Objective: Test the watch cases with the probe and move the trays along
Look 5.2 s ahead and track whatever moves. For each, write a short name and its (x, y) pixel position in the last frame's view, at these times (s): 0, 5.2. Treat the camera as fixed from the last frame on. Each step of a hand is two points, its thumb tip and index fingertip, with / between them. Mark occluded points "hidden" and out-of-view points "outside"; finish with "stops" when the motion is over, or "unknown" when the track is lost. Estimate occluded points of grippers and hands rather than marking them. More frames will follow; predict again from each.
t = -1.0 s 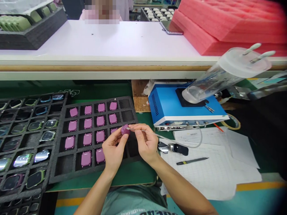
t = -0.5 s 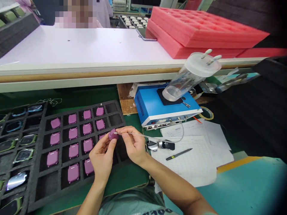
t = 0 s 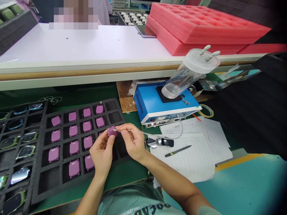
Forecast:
purple watch case: (112, 131) (127, 153)
left hand: (113, 134)/(110, 128) outside

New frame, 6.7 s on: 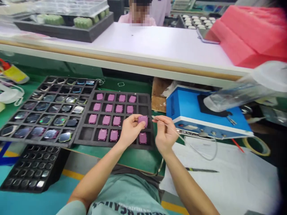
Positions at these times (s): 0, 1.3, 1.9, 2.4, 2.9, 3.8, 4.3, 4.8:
purple watch case: (143, 121) (150, 118) stops
left hand: (150, 123)/(145, 119) (153, 123)/(152, 116) (153, 123)/(151, 116) (153, 122)/(150, 115) stops

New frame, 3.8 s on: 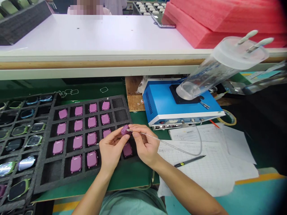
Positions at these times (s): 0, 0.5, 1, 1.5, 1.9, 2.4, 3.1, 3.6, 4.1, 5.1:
purple watch case: (125, 130) (125, 129) (125, 129) (125, 129) (126, 129) (126, 130) (125, 129) (123, 131) (130, 141) (122, 151)
test probe with clear tube: (134, 131) (135, 130) (135, 130) (135, 131) (135, 131) (135, 131) (135, 130) (131, 130) (137, 143) (135, 156)
left hand: (130, 136)/(125, 127) (130, 134)/(124, 126) (130, 135)/(124, 126) (131, 134)/(124, 126) (131, 135)/(125, 127) (130, 135)/(125, 127) (130, 135)/(124, 127) (126, 132)/(122, 124) (131, 143)/(131, 133) (130, 153)/(127, 145)

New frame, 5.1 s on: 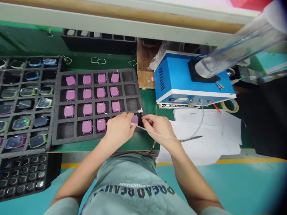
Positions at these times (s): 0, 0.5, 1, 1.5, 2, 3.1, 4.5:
purple watch case: (129, 119) (124, 123) (121, 121) (123, 120) (126, 122) (123, 115) (121, 115)
test probe with clear tube: (139, 127) (139, 118) (142, 122) (141, 119) (141, 121) (137, 118) (149, 112)
left hand: (135, 124)/(132, 117) (132, 124)/(134, 120) (135, 120)/(134, 112) (135, 120)/(134, 116) (136, 121)/(137, 118) (121, 110)/(124, 108) (130, 114)/(123, 111)
right hand: (144, 121)/(141, 121) (141, 122)/(136, 122) (138, 120)/(134, 114) (144, 120)/(139, 119) (145, 122)/(140, 123) (136, 121)/(133, 123) (153, 122)/(153, 114)

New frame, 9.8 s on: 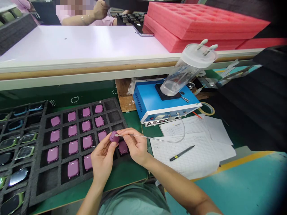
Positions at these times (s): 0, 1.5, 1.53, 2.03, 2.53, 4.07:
purple watch case: (115, 137) (114, 137) (114, 137) (111, 136) (107, 141) (104, 137)
test probe with clear tube: (123, 136) (123, 135) (123, 136) (124, 138) (123, 152) (123, 152)
white paper sheets: (193, 148) (193, 148) (193, 148) (193, 148) (193, 148) (184, 145)
left hand: (116, 141)/(112, 133) (115, 141)/(112, 133) (115, 141)/(112, 133) (112, 140)/(106, 131) (113, 141)/(109, 133) (97, 132)/(107, 129)
right hand: (125, 135)/(120, 137) (125, 136)/(120, 137) (125, 136)/(120, 137) (133, 144)/(128, 139) (162, 211)/(155, 205) (196, 167)/(196, 174)

